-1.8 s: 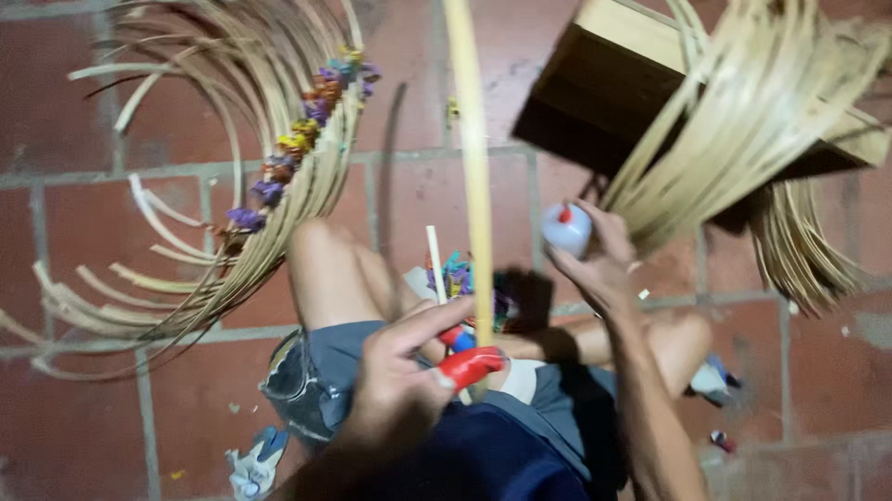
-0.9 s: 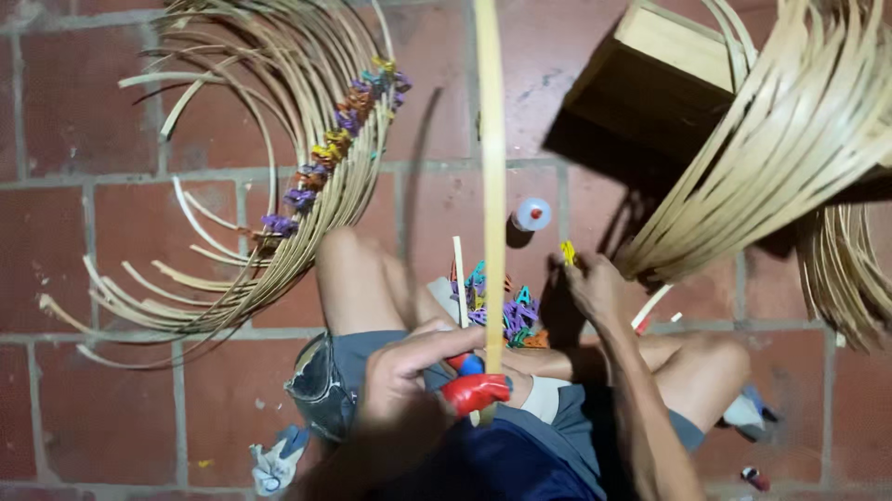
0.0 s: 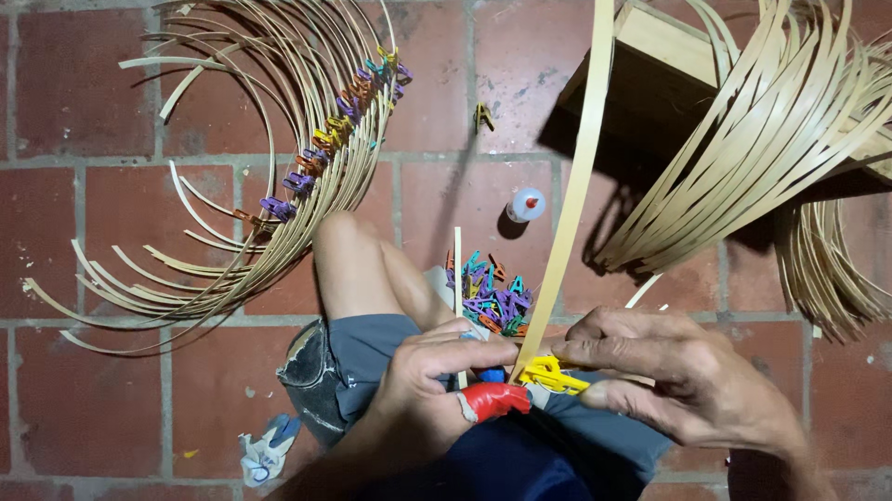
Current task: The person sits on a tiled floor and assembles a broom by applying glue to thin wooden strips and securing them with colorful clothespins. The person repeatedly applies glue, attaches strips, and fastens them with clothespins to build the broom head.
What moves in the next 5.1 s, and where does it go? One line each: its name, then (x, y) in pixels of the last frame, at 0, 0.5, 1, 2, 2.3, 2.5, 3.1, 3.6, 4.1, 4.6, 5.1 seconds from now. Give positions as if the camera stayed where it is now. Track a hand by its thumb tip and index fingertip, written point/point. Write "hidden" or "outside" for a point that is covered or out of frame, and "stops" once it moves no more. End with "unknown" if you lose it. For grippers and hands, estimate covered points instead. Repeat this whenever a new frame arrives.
joined pair of wooden strips: (551, 285) (479, 258) (477, 264) (568, 288) (631, 238) (648, 246) (394, 209) (140, 137) (280, 187) (278, 198) hidden
yellow clothespin: (553, 376) (526, 331) (520, 341) (545, 383) (553, 400) (561, 422) (401, 334) (139, 181) (273, 222) hidden hidden
purple clothespin: hidden hidden (559, 290) (550, 329) (539, 379) (441, 371) (239, 316) (94, 186) (250, 221) (254, 224) (285, 222)
teal clothespin: hidden hidden (561, 264) (579, 261) stops
left hand: (517, 400)/(517, 351) (466, 378)/(462, 320) (461, 378)/(459, 326) (504, 395)/(507, 365) (514, 409)/(515, 387) (514, 420)/(523, 384) (367, 343)/(356, 311) (121, 208)/(128, 198) (253, 241)/(259, 227) (243, 243)/(241, 226) (471, 297)/(507, 282)
right hand: (592, 399)/(563, 351) (551, 276)/(547, 263) (555, 300)/(560, 291) (596, 285)/(591, 277) (619, 375)/(560, 314) (530, 377)/(456, 335) (708, 236)/(708, 190) (588, 320)/(587, 312) (572, 320)/(576, 310) (558, 322)/(562, 316) (536, 329)/(529, 315)

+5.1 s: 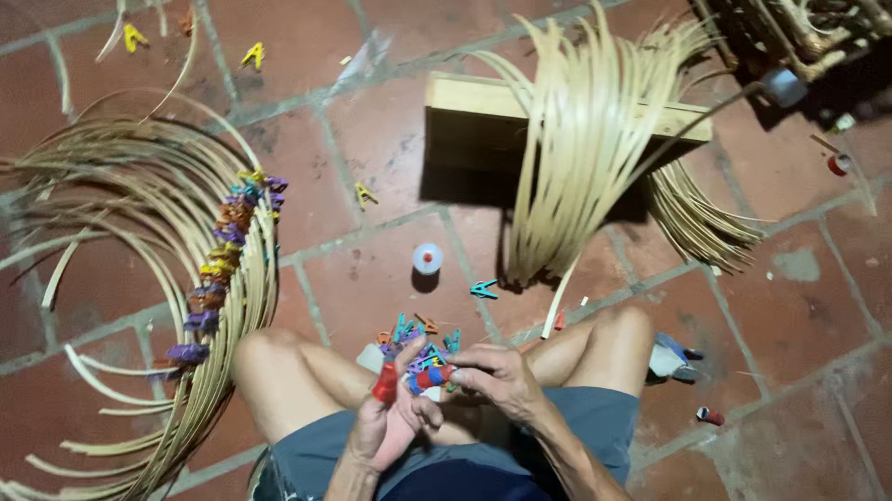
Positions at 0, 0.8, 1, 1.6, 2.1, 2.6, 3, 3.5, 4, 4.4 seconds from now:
thin wooden strip: hidden (539, 156) (545, 166) (533, 177) (420, 177) (279, 347) (322, 299) (319, 309) (302, 316) (309, 313)
thin wooden strip: hidden hidden hidden (552, 179) (477, 168) (451, 70) (387, 172) (330, 180) (320, 163) (306, 204)
left hand: (383, 371)/(418, 340) (532, 193)/(529, 188) (542, 189)/(540, 186) (531, 207)/(529, 192) (367, 60)/(383, 43) (164, 249)/(155, 192) (346, 368)/(332, 321) (341, 376)/(330, 325) (340, 366)/(328, 320) (375, 380)/(350, 330)
right hand: (460, 373)/(450, 362) (549, 311)/(543, 301) (553, 284)/(551, 274) (537, 251)/(536, 248) (502, 343)/(501, 335) (421, 212)/(414, 207) (376, 114)/(382, 123) (322, 140)/(330, 152) (339, 311)/(332, 265) (370, 349)/(349, 309)

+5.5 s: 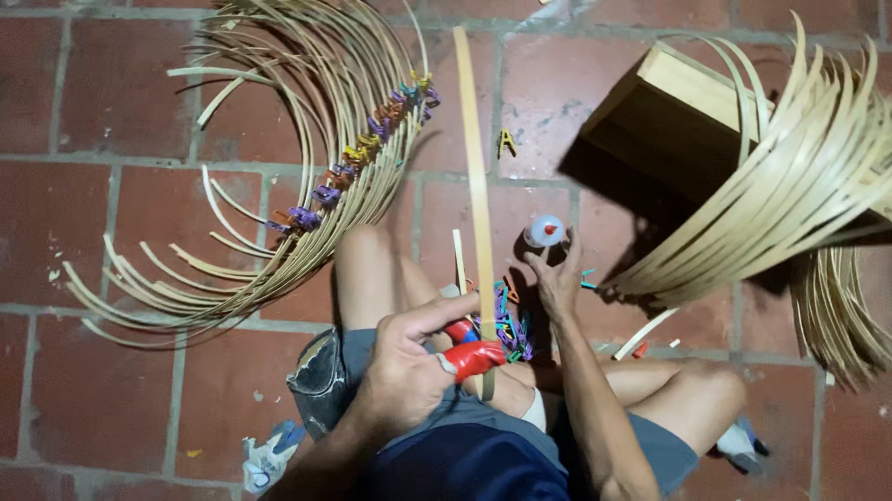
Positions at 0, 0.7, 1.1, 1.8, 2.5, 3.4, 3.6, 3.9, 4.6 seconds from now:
glue bottle with red nozzle: (545, 232) (636, 351) (640, 360) (640, 367) (594, 243) (562, 244) stops
teal clothespin: (587, 280) (587, 280) (587, 280) (587, 280) hidden (566, 300) (568, 297) (573, 300) (557, 390)
thin wooden strip: (459, 264) (439, 277) (436, 279) (437, 278) (455, 266) (457, 269) (456, 273) (458, 278) (470, 289)
thin wooden strip: (477, 181) (503, 179) (514, 176) (524, 176) (496, 175) (528, 177) (525, 175) (539, 171) (597, 191)
left hand: (487, 355)/(490, 303) (518, 378)/(507, 312) (527, 384)/(513, 315) (528, 382)/(518, 312) (476, 359)/(491, 306) (511, 388)/(505, 332) (512, 390)/(507, 333) (517, 396)/(517, 345) (529, 419)/(536, 364)
right hand: (531, 256)/(570, 232) (617, 380)/(640, 308) (631, 392)/(634, 315) (647, 418)/(622, 336) (578, 252)/(605, 220) (570, 306)/(573, 296) (569, 313)/(579, 298) (576, 316)/(574, 300) (584, 414)/(553, 366)

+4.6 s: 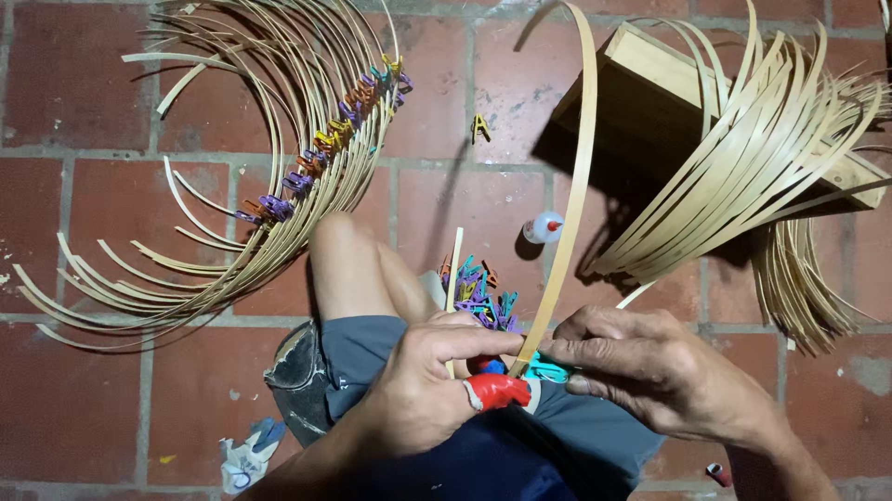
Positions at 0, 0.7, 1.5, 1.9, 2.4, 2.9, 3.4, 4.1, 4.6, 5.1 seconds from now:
teal clothespin: (545, 369) (520, 318) (531, 352) (538, 370) (498, 333) (134, 169) (229, 226) (272, 214) stops
teal clothespin: hidden hidden (445, 323) (429, 321) (401, 305) (73, 187) (214, 228) (259, 213) stops
thin wooden strip: (454, 270) (444, 233) (431, 245) (444, 232) (435, 264) outside hidden hidden hidden hidden
thin wooden strip: (583, 167) (510, 169) (554, 134) (573, 127) (532, 69) (75, 70) hidden hidden hidden hidden
thin wooden strip: hidden hidden hidden hidden hidden hidden hidden hidden (686, 176) (707, 117)
thin wooden strip: hidden hidden hidden hidden hidden hidden hidden hidden (704, 176) (725, 124)
left hand: (516, 398)/(522, 344) (466, 348)/(475, 298) (499, 373)/(494, 300) (489, 377)/(469, 273) (435, 350)/(449, 329) (103, 200)/(106, 198) (210, 238)/(218, 232) (580, 236)/(575, 225) (646, 219)/(653, 216) (690, 154)/(701, 157)
right hand: (571, 392)/(540, 346) (516, 297)/(515, 290) (485, 344)/(453, 321) (441, 338)/(445, 299) (508, 270)/(499, 245) (599, 285)/(599, 270) (588, 315)/(585, 310) (633, 285)/(629, 276) (644, 294)/(641, 284) (625, 291)/(624, 295)

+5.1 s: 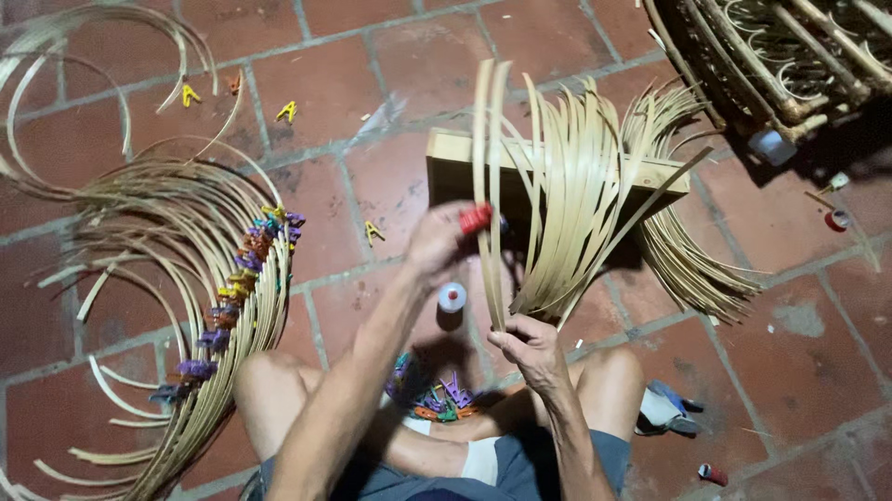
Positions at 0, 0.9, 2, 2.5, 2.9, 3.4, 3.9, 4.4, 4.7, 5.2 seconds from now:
glue bottle with red nozzle: (452, 298) (452, 298) (452, 298) (452, 298) (452, 298) (451, 292) (466, 335) (470, 368) stops
thin wooden strip: (479, 181) (243, 355) (260, 362) (301, 357) (317, 356) (322, 348) (308, 353) (307, 361) stops
thin wooden strip: (495, 181) (384, 218) (334, 199) (298, 266) (308, 281) (297, 274) (301, 261) (328, 259) (333, 258) (336, 258)
left hand: (477, 213)/(487, 212) (309, 400)/(300, 354) (330, 387)/(317, 351) (350, 423)/(335, 371) (358, 436)/(351, 386) (355, 428)/(347, 378) (359, 422)/(350, 372) (378, 424)/(370, 371) (384, 424)/(375, 369) (385, 427)/(379, 374)
right hand: (495, 335)/(497, 338) (386, 223)/(381, 233) (325, 351)/(321, 311) (347, 390)/(328, 352) (386, 388)/(367, 344) (429, 310)/(453, 282) (447, 365)/(444, 301) (453, 402)/(411, 337) (462, 407)/(411, 342) (478, 414)/(423, 342)

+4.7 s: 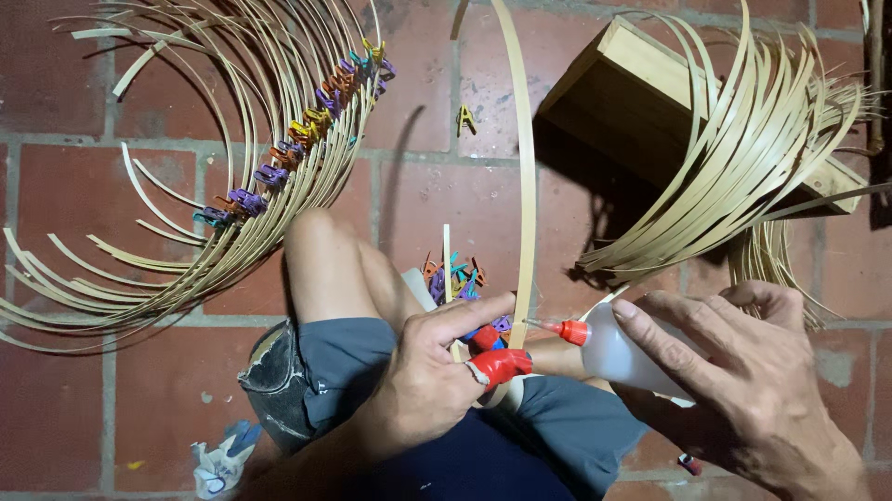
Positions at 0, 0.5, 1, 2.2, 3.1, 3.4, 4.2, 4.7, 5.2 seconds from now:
glue bottle with red nozzle: (637, 348) (637, 352) (582, 243) (550, 243) stops
purple clothespin: hidden hidden hidden (548, 348) (541, 350) (543, 354) (535, 375) (498, 357) outside
purple clothespin: hidden hidden hidden hidden hidden hidden (459, 324) (430, 317) outside
thin wooden strip: (447, 264) (450, 268) (479, 261) (470, 261) (483, 269) (464, 260) (421, 277) (400, 270) hidden
thin wooden strip: (527, 160) (525, 161) (497, 184) (560, 175) (545, 182) (560, 176) (599, 151) (548, 147) (92, 138)
left hand: (521, 366)/(519, 303) (517, 368)/(517, 308) (477, 359)/(486, 294) (508, 375)/(509, 326) (490, 383)/(498, 329) (499, 385)/(502, 332) (491, 392)/(497, 361) (447, 370)/(457, 347) outside
right hand: (623, 388)/(617, 304) (632, 400)/(620, 307) (562, 249)/(596, 228) (582, 372)/(565, 334) (499, 315)/(506, 317) (487, 320)/(491, 319) (523, 347)/(470, 301) (564, 255)/(540, 153) (570, 310)/(570, 299)

